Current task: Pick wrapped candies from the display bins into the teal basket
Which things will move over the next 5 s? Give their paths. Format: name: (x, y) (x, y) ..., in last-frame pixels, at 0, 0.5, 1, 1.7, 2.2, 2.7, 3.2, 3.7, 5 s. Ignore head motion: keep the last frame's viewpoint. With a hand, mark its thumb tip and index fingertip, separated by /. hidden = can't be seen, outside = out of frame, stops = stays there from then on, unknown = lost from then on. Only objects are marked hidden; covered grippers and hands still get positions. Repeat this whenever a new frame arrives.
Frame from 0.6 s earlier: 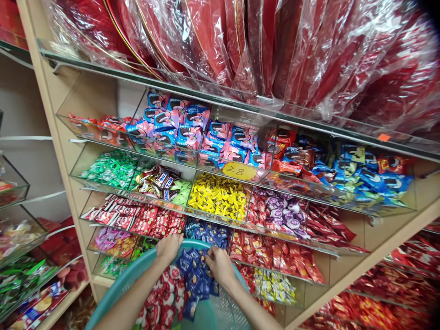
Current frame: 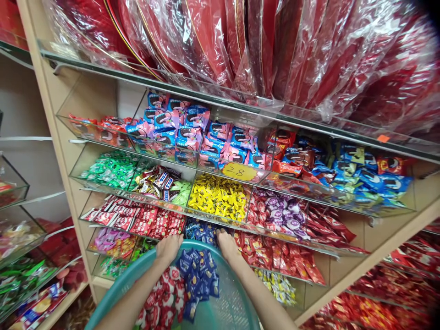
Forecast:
handful of blue wrapped candies: hidden hidden hidden (210, 246) (201, 251) (200, 246) hidden hidden hidden
right hand: (221, 237)/(216, 235) (221, 239)/(218, 235) (223, 234)/(219, 232) (209, 245)/(208, 250) (204, 247)/(202, 250) (199, 242)/(198, 246) (209, 229)/(208, 233) (217, 243)/(217, 236) (219, 245)/(217, 251)

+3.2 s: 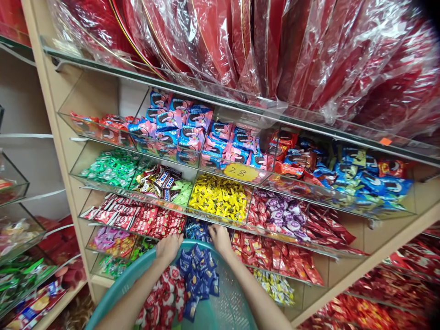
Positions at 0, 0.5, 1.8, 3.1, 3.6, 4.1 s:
handful of blue wrapped candies: hidden hidden (216, 250) (197, 255) hidden hidden
right hand: (210, 230)/(208, 233) (217, 243)/(217, 237) (219, 246)/(218, 251) (200, 260)/(197, 258) (224, 237)/(220, 237) (222, 239)/(219, 237)

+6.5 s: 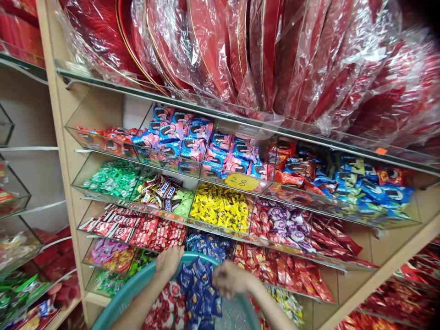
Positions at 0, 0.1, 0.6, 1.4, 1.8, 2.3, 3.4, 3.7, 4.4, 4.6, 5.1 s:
teal plastic basket: (181, 303) (181, 303) (181, 302) (180, 315) (179, 324) (179, 329) (178, 327) (179, 312) outside outside outside
handful of blue wrapped candies: hidden hidden hidden (221, 250) (222, 273) hidden hidden hidden hidden hidden hidden
left hand: (183, 247)/(179, 255) (183, 247)/(179, 255) (183, 247)/(179, 255) (184, 247)/(179, 255) (185, 247)/(179, 255) (185, 247)/(179, 255) (185, 247)/(179, 254) (184, 248)/(179, 255) (180, 262)/(174, 274) (185, 267)/(176, 281) (184, 276)/(176, 286)
right hand: (214, 287)/(213, 291) (217, 264)/(214, 267) (214, 255)/(218, 248) (224, 250)/(225, 248) (232, 282)/(230, 286) (230, 323)/(223, 322) outside (232, 314)/(234, 322) (261, 323)/(258, 307) (227, 283)/(225, 288) (213, 289)/(211, 296)

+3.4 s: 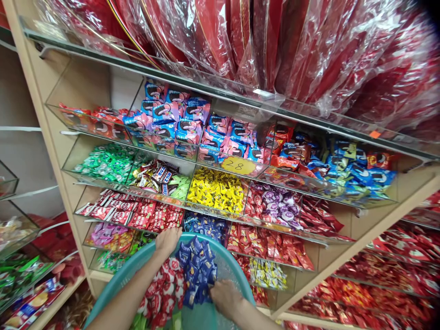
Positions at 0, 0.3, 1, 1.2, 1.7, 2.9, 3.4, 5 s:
teal plastic basket: (179, 293) (179, 281) (181, 299) (179, 317) (172, 320) (178, 300) (177, 294) (180, 304)
left hand: (182, 228)/(178, 235) (182, 228)/(177, 235) (179, 241)/(173, 251) (183, 244)/(175, 257) (183, 252)/(176, 261) (180, 245)/(171, 248) (178, 242)/(169, 243) (180, 239)/(171, 242)
right hand: (218, 295)/(213, 300) (227, 281)/(228, 287) (252, 286)/(250, 275) (223, 256)/(221, 261) (209, 262)/(208, 268) (218, 234)/(211, 239) (214, 229)/(210, 234) (219, 295)/(215, 285)

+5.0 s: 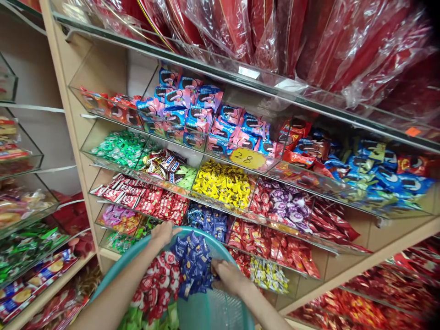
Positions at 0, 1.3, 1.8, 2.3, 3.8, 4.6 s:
teal plastic basket: (177, 289) (197, 245) (188, 259) (185, 279) (179, 301) hidden

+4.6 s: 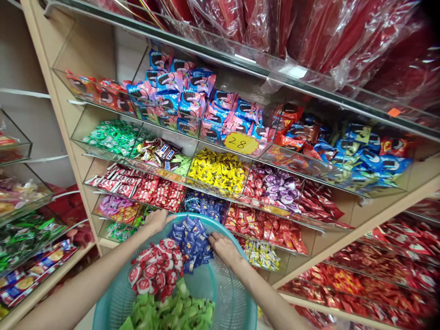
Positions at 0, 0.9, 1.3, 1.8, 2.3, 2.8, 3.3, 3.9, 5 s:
teal plastic basket: hidden (178, 246) (185, 227) (177, 243) (180, 260) (179, 263) (180, 262) (179, 263) (180, 252)
right hand: (215, 243)/(210, 242) (207, 208)/(203, 201) (206, 209)/(202, 201) (207, 205)/(206, 195) (214, 215)/(209, 207) (214, 217)/(212, 215) (210, 236)/(215, 242) (215, 236)/(216, 236) (199, 211)/(197, 206)

